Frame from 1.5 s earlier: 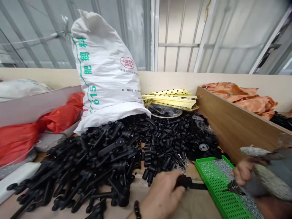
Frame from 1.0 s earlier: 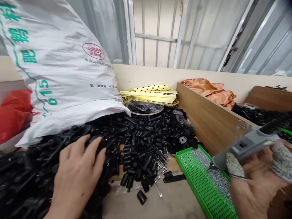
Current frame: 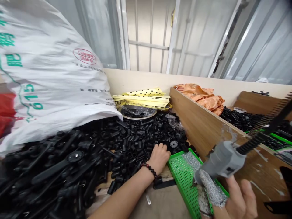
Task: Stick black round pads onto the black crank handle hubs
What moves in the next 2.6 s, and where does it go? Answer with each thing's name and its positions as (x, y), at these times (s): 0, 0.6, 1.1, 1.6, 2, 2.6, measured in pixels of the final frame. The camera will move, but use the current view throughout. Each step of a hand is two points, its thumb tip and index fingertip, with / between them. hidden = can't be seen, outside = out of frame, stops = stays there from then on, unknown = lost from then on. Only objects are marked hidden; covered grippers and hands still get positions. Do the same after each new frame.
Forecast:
gray electric screwdriver: (220, 163) (217, 164) (231, 172) (252, 191) stops
left hand: (168, 158)/(167, 154) (168, 157)/(169, 154) (160, 168)/(159, 174) (160, 173)/(161, 176) (166, 159)/(164, 157) (168, 216)/(174, 211)
right hand: (206, 199)/(201, 182) (206, 191)/(213, 178) (197, 216)/(195, 191) outside/(178, 210) (186, 211)/(177, 202) (174, 209)/outside

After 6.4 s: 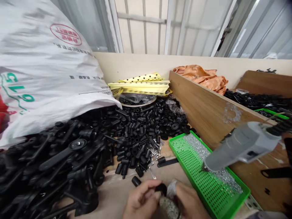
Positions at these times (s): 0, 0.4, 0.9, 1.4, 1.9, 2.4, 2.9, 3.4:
black round pad: (161, 190) (161, 196) (167, 202) (169, 206) (168, 213) (169, 212) (171, 205) (176, 200)
small metal nut: hidden (157, 194) (164, 201) (166, 208) (168, 213) (169, 214) hidden hidden
left hand: (158, 189)/(159, 183) (161, 191)/(161, 183) (170, 202)/(169, 188) (170, 207)/(168, 198) (170, 210)/(169, 199) (174, 210)/(174, 203) (174, 203)/(173, 202) (133, 182)/(133, 174)
right hand: (175, 201)/(173, 203) (181, 207)/(166, 193) (182, 205)/(169, 195) (187, 212)/(175, 208) outside/(176, 216) outside/(177, 218) outside/(176, 212) (186, 207)/(181, 191)

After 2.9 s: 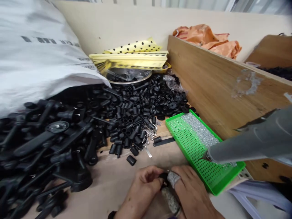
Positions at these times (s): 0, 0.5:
black round pad: (164, 179) (169, 174)
left hand: (167, 178)/(167, 176) (125, 161)/(126, 154)
right hand: (178, 194)/(169, 184) (179, 180)/(174, 167)

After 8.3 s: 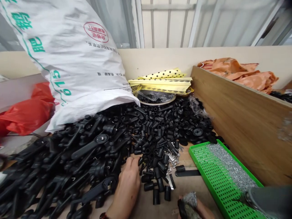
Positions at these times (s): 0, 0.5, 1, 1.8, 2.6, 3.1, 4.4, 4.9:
black round pad: hidden hidden (188, 204) (192, 197) (185, 185) (192, 180) (190, 169) (190, 169)
black plastic sleeve: hidden (139, 157) (151, 169) (163, 184) (149, 182) (150, 184) hidden hidden
left hand: (136, 166)/(144, 158) (136, 161)/(139, 156) (149, 166)/(153, 164) (163, 190)/(167, 182) (148, 185)/(151, 180) (150, 193)/(152, 179) (176, 169)/(184, 168) (166, 176)/(171, 169)

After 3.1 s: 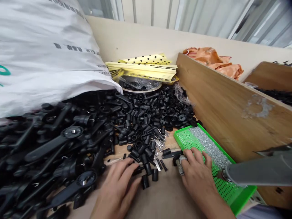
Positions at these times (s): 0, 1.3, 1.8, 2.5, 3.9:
black round pad: (177, 160) (175, 151) (175, 151) (175, 151) hidden
left hand: (137, 179)/(140, 166) (162, 154)/(169, 151) (153, 161)/(158, 154) (163, 175)/(163, 154) (145, 165)/(144, 145)
right hand: (187, 167)/(181, 167) (185, 166)/(180, 162) (190, 174)/(182, 169) (184, 175)/(176, 168) (162, 170)/(152, 154)

